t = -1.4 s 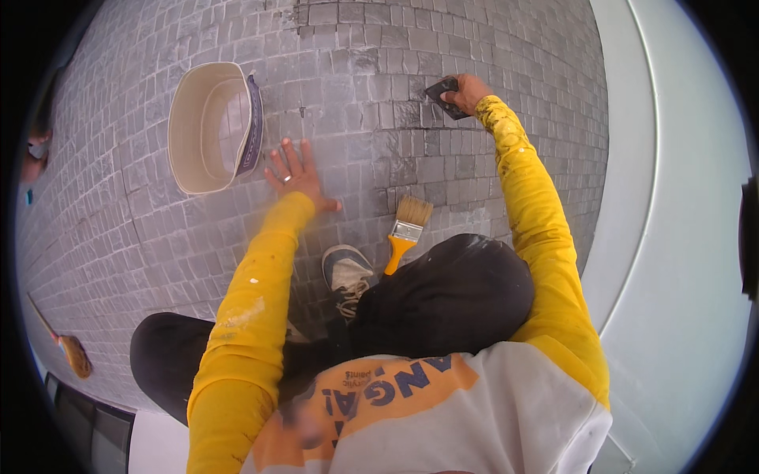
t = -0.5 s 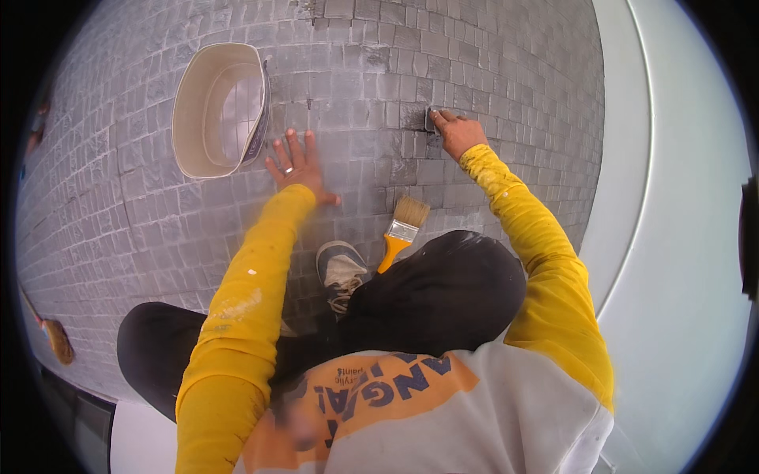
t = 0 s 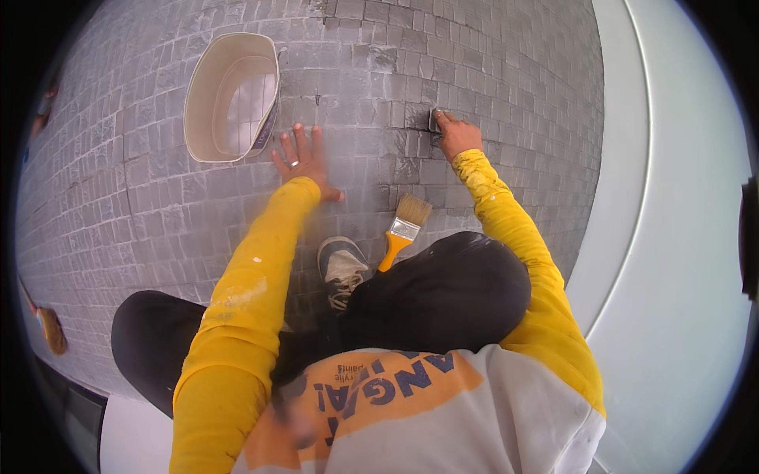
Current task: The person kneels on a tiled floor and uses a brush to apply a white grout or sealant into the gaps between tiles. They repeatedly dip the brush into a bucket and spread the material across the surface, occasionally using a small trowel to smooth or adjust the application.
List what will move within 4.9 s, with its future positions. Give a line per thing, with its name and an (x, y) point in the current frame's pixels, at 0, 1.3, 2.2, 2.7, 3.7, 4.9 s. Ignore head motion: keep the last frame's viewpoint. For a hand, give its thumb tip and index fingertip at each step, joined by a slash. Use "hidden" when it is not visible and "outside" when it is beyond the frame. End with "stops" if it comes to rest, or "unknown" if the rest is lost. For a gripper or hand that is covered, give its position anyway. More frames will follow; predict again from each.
flat rectangular metal scraper: (435, 122) (457, 97) (447, 71) (442, 72) (450, 84) (354, 84)
right hand: (446, 134)/(437, 114) (451, 95)/(456, 86) (457, 76)/(444, 65) (459, 77)/(440, 70) (458, 89)/(443, 79) (349, 105)/(341, 96)

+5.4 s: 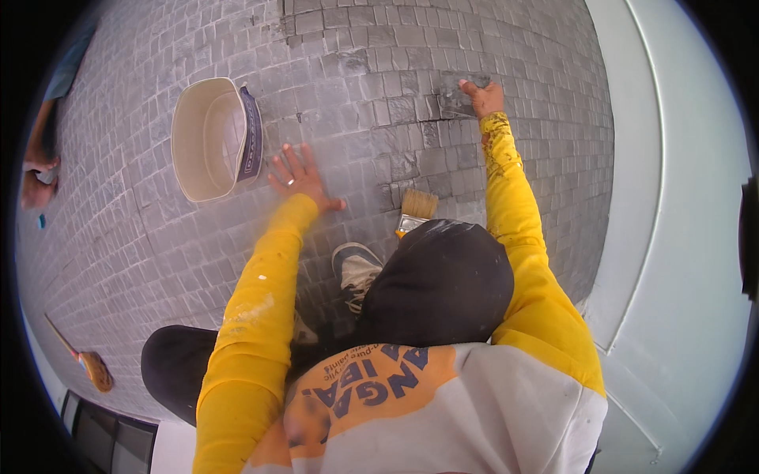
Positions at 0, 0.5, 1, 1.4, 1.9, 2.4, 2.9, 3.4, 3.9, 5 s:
flat rectangular metal scraper: (459, 98) (445, 113) (447, 110) (422, 111) (422, 108) (402, 140) (239, 247) (185, 202) (181, 146) (187, 145)
yellow-handled paintbrush: (412, 222) (412, 222) (412, 222) (412, 222) (412, 222) (412, 222) (413, 220) (413, 26) (408, 147) (289, 137)
right hand: (451, 91)/(465, 89) (444, 103)/(457, 105) (445, 101)/(460, 102) (429, 130)/(419, 110) (430, 120)/(423, 101) (415, 135)/(402, 137) (402, 264)/(393, 249) (412, 13)/(430, 9) (413, 176)/(414, 156) (316, 158)/(321, 151)

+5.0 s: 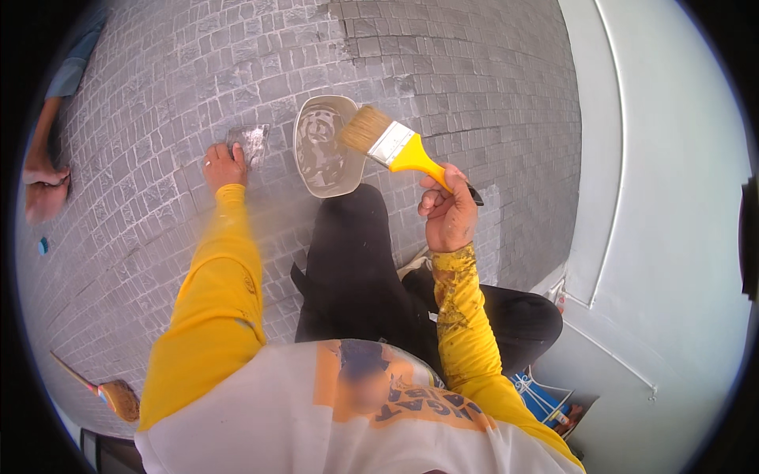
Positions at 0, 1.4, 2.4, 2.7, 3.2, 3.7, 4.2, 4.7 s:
yellow-handled paintbrush: (406, 152) (435, 116) (395, 68) (399, 88) (463, 196) (430, 220) (417, 129) (420, 85)
right hand: (451, 172)/(441, 165) (439, 112)/(440, 110) (399, 54)/(402, 54) (407, 92)/(410, 87) (466, 207)/(472, 203) (434, 222)/(438, 218) (429, 134)/(432, 128) (441, 92)/(440, 86)

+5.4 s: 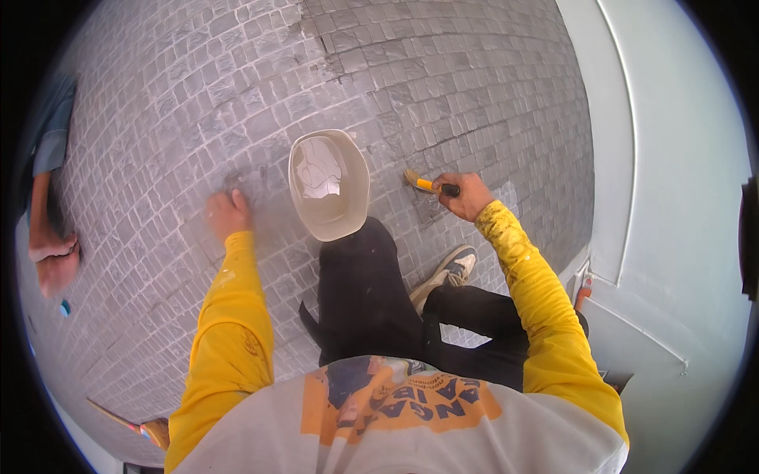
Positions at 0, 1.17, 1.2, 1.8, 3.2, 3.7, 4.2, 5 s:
yellow-handled paintbrush: (427, 185) (402, 184) (393, 163) (407, 151) (411, 72) (420, 105) (406, 99) (439, 71)
right hand: (442, 194)/(436, 186) (409, 184)/(409, 177) (399, 159)/(398, 152) (425, 164)/(423, 157) (417, 68)/(422, 61) (428, 108)/(433, 101) (413, 101)/(416, 91) (434, 79)/(439, 72)

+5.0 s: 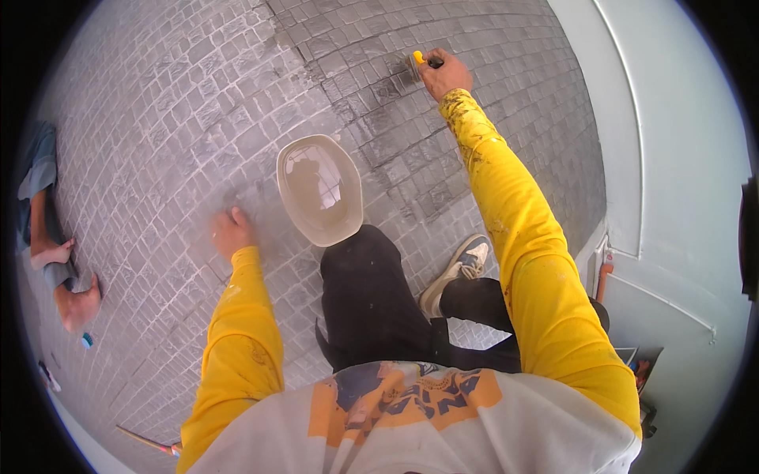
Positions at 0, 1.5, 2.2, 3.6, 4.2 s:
yellow-handled paintbrush: (419, 60) (434, 202) (432, 224) (459, 197) (449, 211)
right hand: (414, 69)/(419, 62) (441, 222)/(444, 211) (445, 237)/(445, 226) (469, 217)/(460, 207) (451, 235)/(447, 221)

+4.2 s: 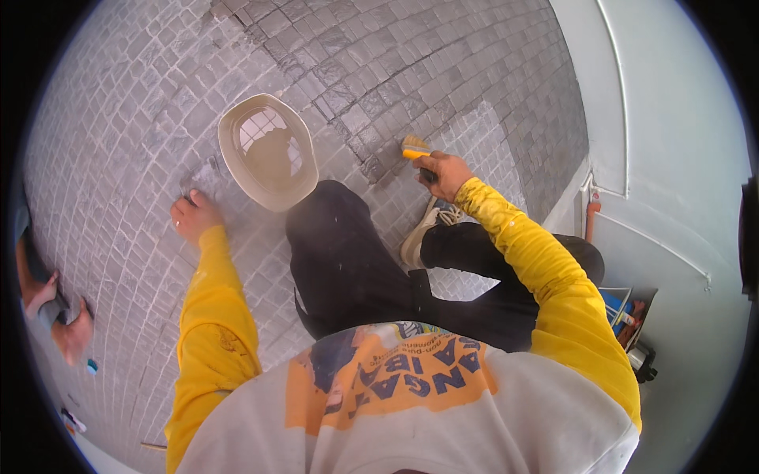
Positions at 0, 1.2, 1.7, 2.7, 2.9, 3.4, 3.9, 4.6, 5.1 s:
flat rectangular metal scraper: (204, 181) (200, 184) (201, 184) (198, 235) (188, 253) (159, 268) (200, 277) (348, 172) (402, 136)
yellow-handled paintbrush: (417, 155) (380, 26) (382, 75) (404, 70) (429, 90) (378, 144) (456, 96) (388, 154) (402, 168)
left hand: (196, 191)/(187, 200) (196, 189)/(191, 201) (195, 191)/(185, 196) (183, 238)/(179, 252) (170, 258)/(172, 270) (135, 290)/(131, 266) (178, 291)/(170, 260) (331, 200)/(328, 186) (391, 157)/(386, 153)
right hand: (423, 180)/(417, 165) (395, 22)/(396, 17) (413, 65)/(412, 60) (420, 88)/(425, 75) (459, 95)/(455, 86) (413, 154)/(411, 140) (474, 102)/(477, 98) (411, 195)/(405, 183) (416, 131)/(404, 119)

